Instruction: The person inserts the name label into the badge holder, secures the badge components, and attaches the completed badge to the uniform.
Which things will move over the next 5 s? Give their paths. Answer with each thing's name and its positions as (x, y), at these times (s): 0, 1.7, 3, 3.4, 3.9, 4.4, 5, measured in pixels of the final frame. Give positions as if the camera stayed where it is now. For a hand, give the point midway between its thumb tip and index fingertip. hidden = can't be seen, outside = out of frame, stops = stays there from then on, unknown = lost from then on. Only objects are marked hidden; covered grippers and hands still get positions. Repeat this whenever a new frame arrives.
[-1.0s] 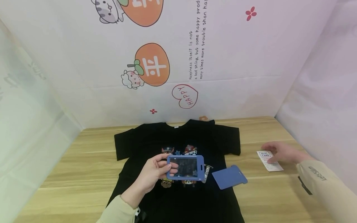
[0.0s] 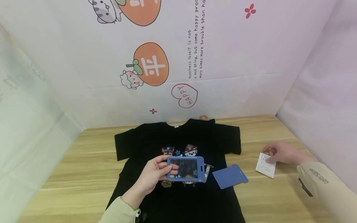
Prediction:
blue badge holder frame with clear window: (186, 169) (187, 165) (192, 164) (193, 165) (192, 165) (194, 165) (196, 165)
white printed ID card label: (266, 165) (253, 163) (228, 157) (222, 156) (211, 157) (203, 160) (198, 162)
left hand: (176, 161) (177, 159) (181, 158) (184, 159) (185, 158) stops
right hand: (268, 157) (262, 156) (239, 151) (232, 149) (223, 149) (215, 153) (210, 155)

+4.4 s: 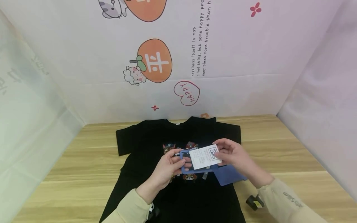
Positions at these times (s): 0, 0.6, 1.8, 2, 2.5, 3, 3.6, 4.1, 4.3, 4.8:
white printed ID card label: (205, 157) (200, 159) (196, 162) (196, 162) (195, 162) stops
right hand: (217, 150) (212, 152) (210, 156) (210, 156) (210, 154) (222, 147) (235, 147) (241, 157) (239, 162) (237, 171)

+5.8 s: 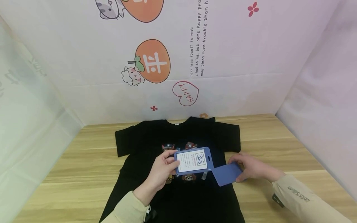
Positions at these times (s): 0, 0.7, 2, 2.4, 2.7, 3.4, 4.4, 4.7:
blue badge holder back cover: (228, 174) (227, 169) (228, 158) (226, 152) (227, 148) (214, 150) (215, 154) (217, 155)
right hand: (236, 174) (236, 165) (243, 152) (243, 148) (244, 146) (233, 147) (233, 151) (234, 150)

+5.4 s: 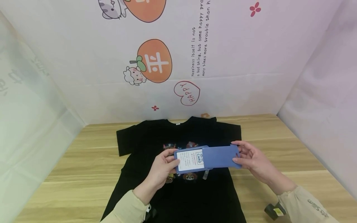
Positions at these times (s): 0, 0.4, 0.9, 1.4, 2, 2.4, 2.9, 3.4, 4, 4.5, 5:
white printed ID card label: (191, 160) (191, 160) (191, 161) (191, 162) (191, 162) (190, 163) (188, 163) (186, 162) (184, 163) stops
blue badge holder back cover: (221, 157) (221, 157) (222, 157) (222, 158) (220, 159) (218, 160) (214, 160) (210, 161) (206, 161) (203, 161) (202, 161)
right hand: (235, 151) (234, 151) (234, 152) (234, 152) (232, 153) (230, 154) (226, 155) (222, 155) (219, 155) (217, 154) (215, 154)

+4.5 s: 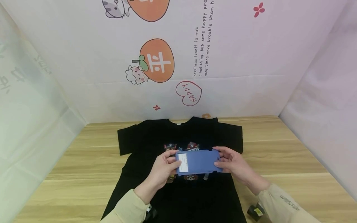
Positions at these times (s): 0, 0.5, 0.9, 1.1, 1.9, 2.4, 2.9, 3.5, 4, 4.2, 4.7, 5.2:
blue badge holder frame with clear window: (195, 163) (196, 162) (196, 162) (196, 163) (197, 164) (198, 165) (196, 164) (192, 163) (186, 162) stops
blue badge holder back cover: (204, 162) (203, 161) (202, 162) (201, 163) (199, 164) (198, 165) (197, 164) (192, 163) (187, 162) stops
left hand: (185, 156) (186, 155) (186, 156) (186, 157) (187, 157) (189, 158) (187, 158) (182, 157) (176, 156) stops
right hand: (218, 155) (216, 155) (216, 156) (215, 156) (213, 156) (212, 158) (210, 157) (218, 148) (212, 153) (211, 156) (210, 162) (210, 164)

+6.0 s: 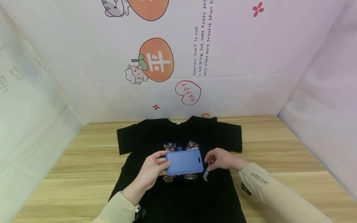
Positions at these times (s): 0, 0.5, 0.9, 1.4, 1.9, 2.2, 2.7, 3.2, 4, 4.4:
metal badge clip with clear strap: (208, 171) (207, 171) (210, 162) (211, 155) (211, 155) (209, 155) (209, 155) (207, 156) (207, 153) (209, 153)
right hand: (210, 167) (210, 163) (213, 156) (217, 148) (217, 148) (216, 148) (215, 148) (213, 149) (210, 147) (209, 146)

